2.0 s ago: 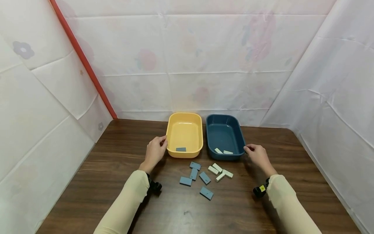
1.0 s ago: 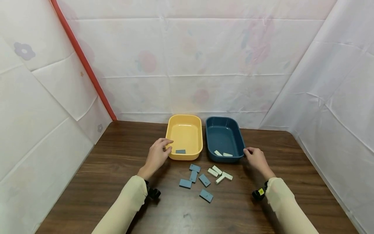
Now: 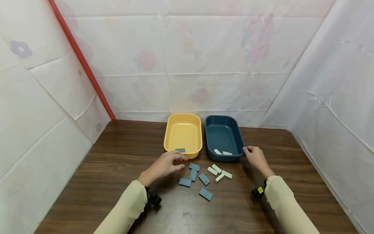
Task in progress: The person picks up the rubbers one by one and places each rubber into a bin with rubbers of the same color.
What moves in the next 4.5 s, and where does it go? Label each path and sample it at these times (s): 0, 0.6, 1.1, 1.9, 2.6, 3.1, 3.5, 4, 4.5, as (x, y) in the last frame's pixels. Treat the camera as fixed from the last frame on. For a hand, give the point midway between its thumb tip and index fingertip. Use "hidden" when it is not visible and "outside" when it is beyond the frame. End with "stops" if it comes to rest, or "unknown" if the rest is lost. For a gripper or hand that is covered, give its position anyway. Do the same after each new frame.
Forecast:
blue-gray rectangular rubber: (185, 182) (185, 182) (186, 183) (185, 182) (183, 178) (183, 170) (182, 162) (180, 154) (178, 148)
left hand: (180, 164) (182, 179) (181, 183) (181, 184) (179, 179) (179, 172) (178, 163) (175, 156) (174, 149)

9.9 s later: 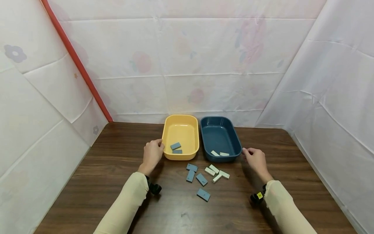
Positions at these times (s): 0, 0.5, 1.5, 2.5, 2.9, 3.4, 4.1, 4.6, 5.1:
small white rubber: (224, 174) (224, 174) (224, 174) (223, 174) (223, 172) (224, 166) (226, 156) (227, 148) (226, 146)
right hand: (239, 152) (235, 155) (221, 171) (218, 175) (218, 173) (218, 167) (221, 156) (222, 149) (221, 146)

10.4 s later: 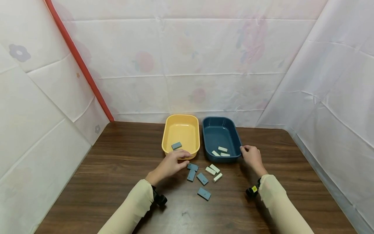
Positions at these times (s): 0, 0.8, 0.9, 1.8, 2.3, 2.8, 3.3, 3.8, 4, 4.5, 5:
blue-gray rectangular rubber: (193, 167) (193, 167) (193, 167) (194, 168) (193, 168) (193, 168) (192, 168) (195, 165) (195, 161) (187, 148) (186, 145)
left hand: (186, 160) (190, 169) (190, 169) (188, 170) (188, 169) (189, 169) (188, 169) (191, 166) (190, 162) (183, 150) (182, 147)

